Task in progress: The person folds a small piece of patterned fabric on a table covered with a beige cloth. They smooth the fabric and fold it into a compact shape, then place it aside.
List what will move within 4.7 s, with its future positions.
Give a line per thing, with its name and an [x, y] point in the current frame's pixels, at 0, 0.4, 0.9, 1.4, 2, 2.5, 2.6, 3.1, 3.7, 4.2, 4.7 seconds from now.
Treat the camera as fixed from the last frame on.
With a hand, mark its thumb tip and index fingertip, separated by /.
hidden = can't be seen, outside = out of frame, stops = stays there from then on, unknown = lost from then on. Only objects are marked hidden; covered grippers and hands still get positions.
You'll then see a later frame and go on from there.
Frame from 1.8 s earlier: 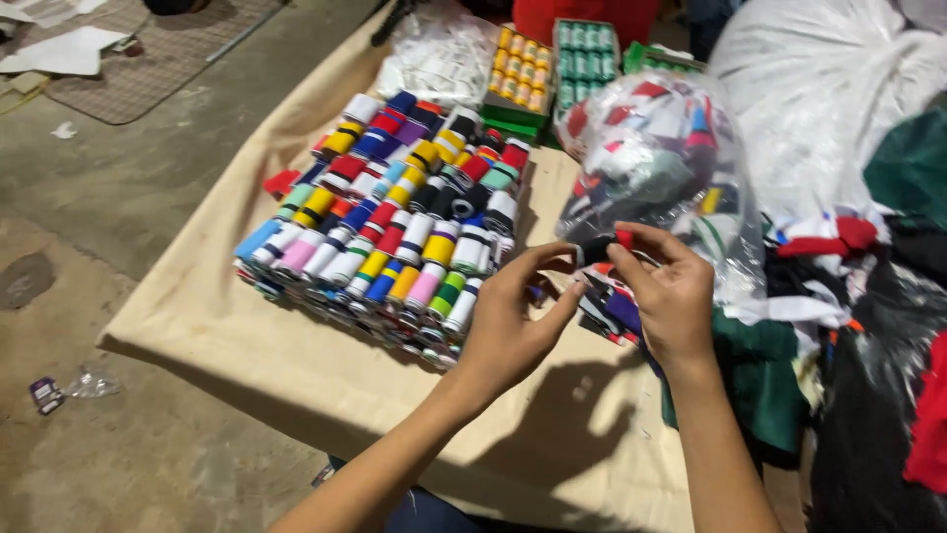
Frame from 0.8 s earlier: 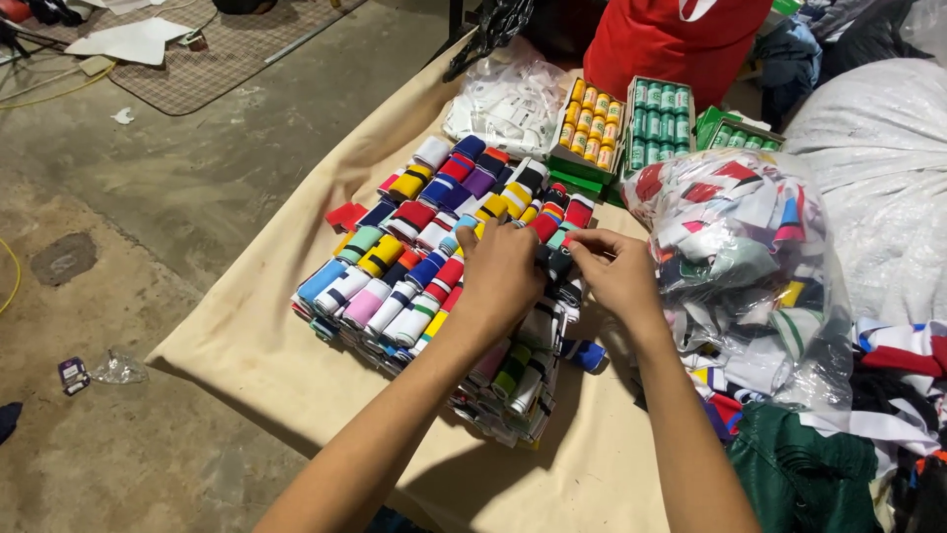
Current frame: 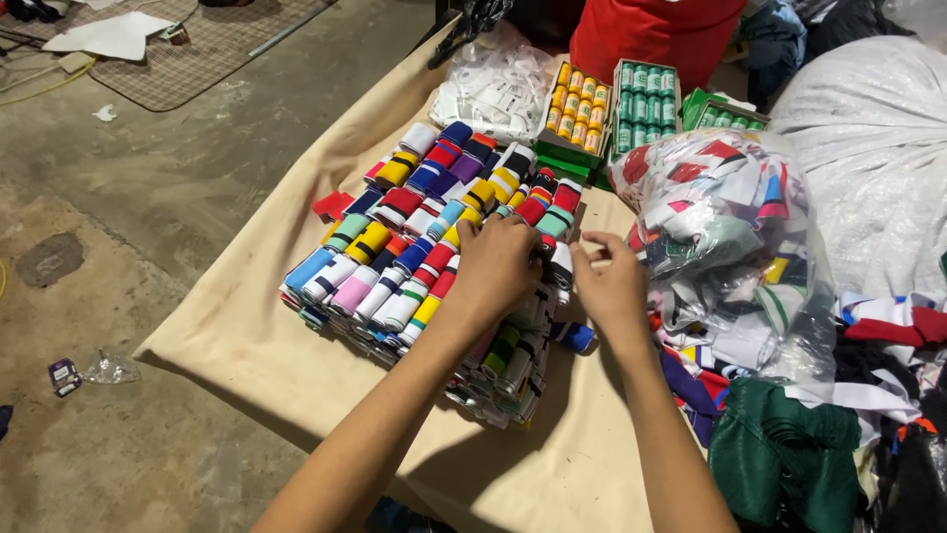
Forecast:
black, red and grey lettered fabric strip: hidden hidden hidden hidden hidden hidden hidden [703, 353] [684, 355] [666, 351] [659, 345]
purple-handled thread snips: [681, 381] [681, 381] [681, 381] [681, 381] [681, 381] [700, 380] [704, 380] [724, 380] [705, 425] hidden hidden
left hand: [533, 270]/[535, 259] [547, 264]/[540, 256] [588, 286]/[553, 251] [579, 297]/[571, 262] [619, 344]/[634, 323] [678, 368]/[662, 357] [692, 359]/[670, 350] [695, 353]/[667, 359] [676, 351]/[670, 343] [669, 322]/[669, 330] [636, 306]/[639, 314]
right hand: [570, 249]/[580, 238] [560, 258]/[563, 245] [591, 269]/[577, 248] [598, 276]/[569, 247] [637, 318]/[616, 302] [668, 383]/[676, 360] [679, 385]/[681, 353] [702, 362]/[723, 360] [716, 349]/[715, 363] [696, 355]/[707, 341] [725, 358]/[710, 341]

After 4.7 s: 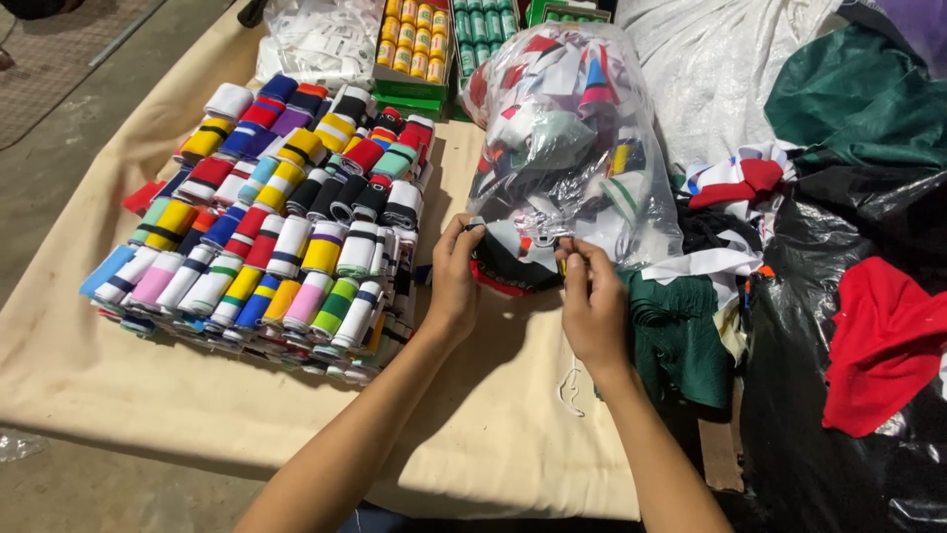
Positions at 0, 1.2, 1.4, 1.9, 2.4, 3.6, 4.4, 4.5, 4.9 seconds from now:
black, red and grey lettered fabric strip: [513, 261] [526, 275] [529, 275] [524, 268] [519, 263] [545, 357] [551, 337] [548, 345] [543, 340]
purple-handled thread snips: hidden [595, 272] [595, 275] [600, 271] [565, 280] [546, 355] stops
left hand: [481, 225]/[487, 234] [525, 244]/[540, 254] [527, 246]/[538, 252] [511, 245]/[522, 244] [511, 239]/[504, 231] [537, 282]/[536, 276] [517, 311]/[521, 296] [515, 305]/[512, 303] [541, 308]/[520, 329]
right hand: [577, 257]/[565, 244] [554, 258]/[552, 249] [550, 262]/[554, 258] [564, 254]/[565, 253] [548, 273]/[564, 240] [564, 337]/[553, 332] [563, 316]/[556, 315] [566, 326]/[561, 324] [547, 320]/[544, 317]

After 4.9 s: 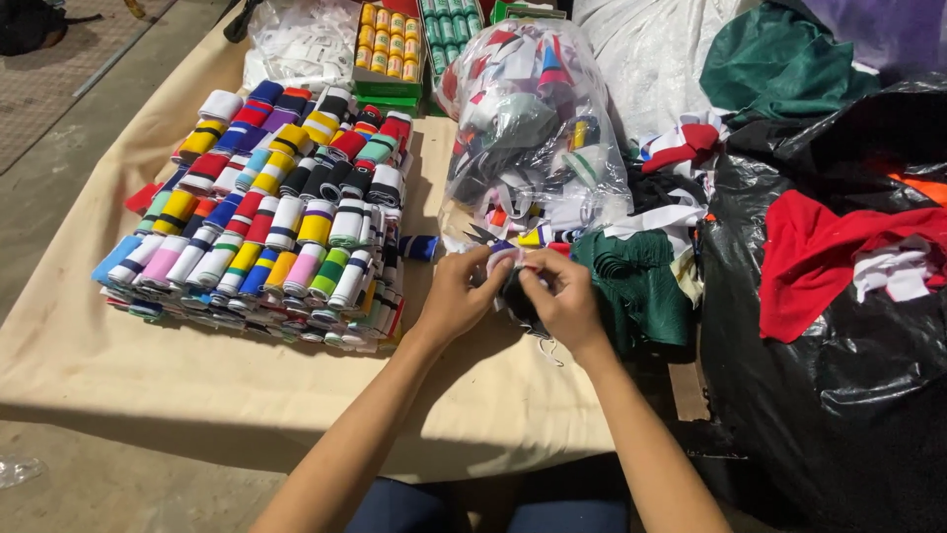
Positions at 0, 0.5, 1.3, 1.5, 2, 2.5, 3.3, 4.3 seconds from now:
left hand: [511, 260]/[495, 282] [503, 266]/[499, 249] [500, 234]/[525, 253] [494, 237]/[493, 219] [492, 234]/[488, 233] [470, 233]/[471, 193] [506, 262]/[497, 212] [512, 293]/[527, 259]
right hand: [519, 273]/[516, 271] [544, 269]/[538, 267] [543, 248]/[537, 240] [528, 257]/[524, 251] [509, 278]/[505, 273] [496, 297]/[489, 302] [518, 254]/[537, 235] [513, 262]/[515, 274]

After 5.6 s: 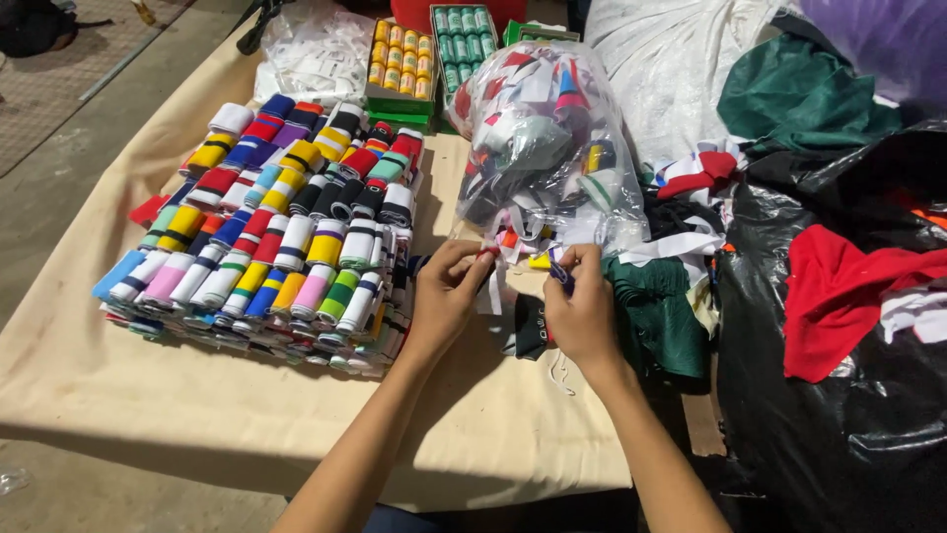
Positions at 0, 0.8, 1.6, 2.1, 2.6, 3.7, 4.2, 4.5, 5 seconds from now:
purple-handled thread snips: [561, 275] [562, 280] [564, 277] [580, 271] [552, 282] [576, 272] [569, 279] [559, 284] [552, 289]
left hand: [491, 253]/[494, 245] [535, 296]/[525, 284] [523, 289]/[534, 257] [516, 300]/[520, 272] [518, 270]/[517, 270] [512, 271]/[512, 269] [502, 261]/[494, 295] [519, 266]/[511, 252] [509, 278]/[502, 244]
right hand: [555, 280]/[566, 266] [529, 277]/[537, 284] [528, 277]/[537, 269] [557, 266]/[558, 284] [511, 294]/[522, 269] [550, 263]/[552, 262] [534, 277]/[541, 267] [528, 289]/[531, 275] [529, 296]/[529, 279]

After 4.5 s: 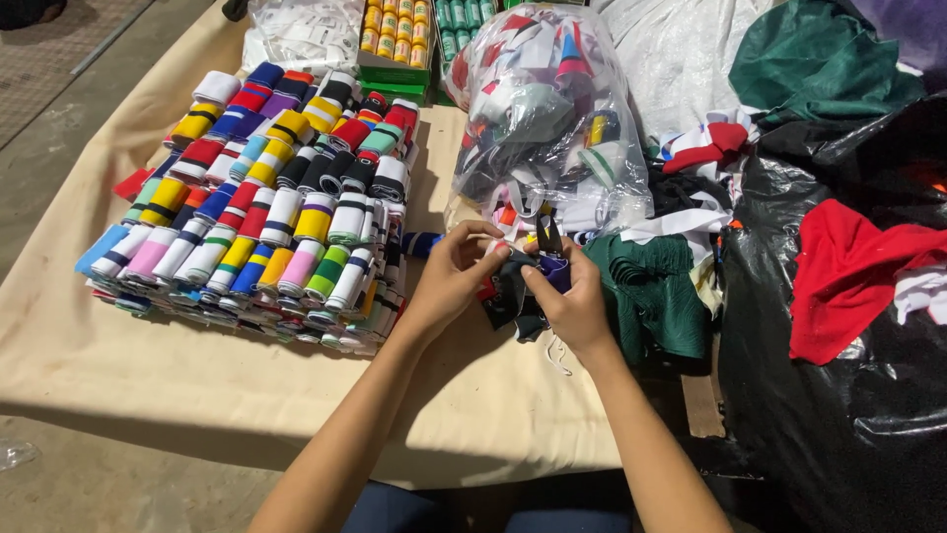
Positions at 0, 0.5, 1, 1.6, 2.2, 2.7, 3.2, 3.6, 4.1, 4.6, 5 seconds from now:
purple-handled thread snips: [553, 264] [546, 269] [559, 267] [544, 267] [531, 272] [535, 277] [539, 282] stops
left hand: [511, 246]/[504, 231] [501, 258]/[495, 223] [518, 266]/[528, 246] [514, 263]/[509, 226] [519, 267]/[515, 226] [521, 266]/[518, 223] [524, 272]/[523, 233] [523, 271]/[523, 233] [523, 272]/[523, 233] [515, 269]/[517, 225] [517, 268]/[517, 222]
right hand: [522, 269]/[525, 254] [523, 276]/[522, 258] [531, 267]/[531, 258] [547, 263]/[532, 279] [541, 266]/[535, 303] [542, 268]/[534, 305] [545, 268]/[536, 303] stops

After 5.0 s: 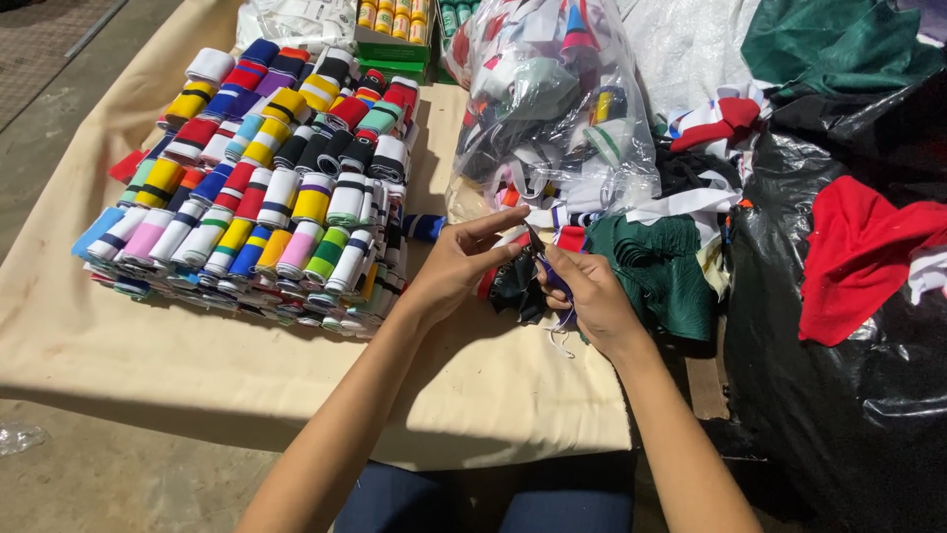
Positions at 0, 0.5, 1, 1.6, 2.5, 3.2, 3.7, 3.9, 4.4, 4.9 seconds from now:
black, red and grey lettered fabric strip: [512, 283] [512, 284] [512, 285] [502, 282] [483, 287] [483, 287] [483, 287] [483, 287] [513, 310] [514, 329]
purple-handled thread snips: [547, 265] [546, 264] [542, 264] [556, 239] [529, 236] stops
small white fabric scrap: [513, 234] [511, 236] [511, 237] [474, 220] [600, 260] [753, 175] [752, 173] [752, 173] hidden hidden
left hand: [520, 249]/[520, 203] [520, 252]/[521, 205] [522, 251]/[524, 205] [478, 223]/[483, 180] [586, 260]/[593, 240] [779, 162]/[735, 173] [737, 190]/[742, 161] [568, 244]/[565, 224] [504, 313]/[510, 306] [506, 333]/[510, 309]
right hand: [547, 244]/[540, 279] [545, 242]/[539, 278] [543, 246]/[535, 276] [545, 262]/[564, 210] [622, 267]/[607, 251] [692, 214]/[686, 183] [660, 213]/[691, 190] [638, 247]/[639, 226] [515, 321]/[516, 295] [529, 336]/[508, 337]

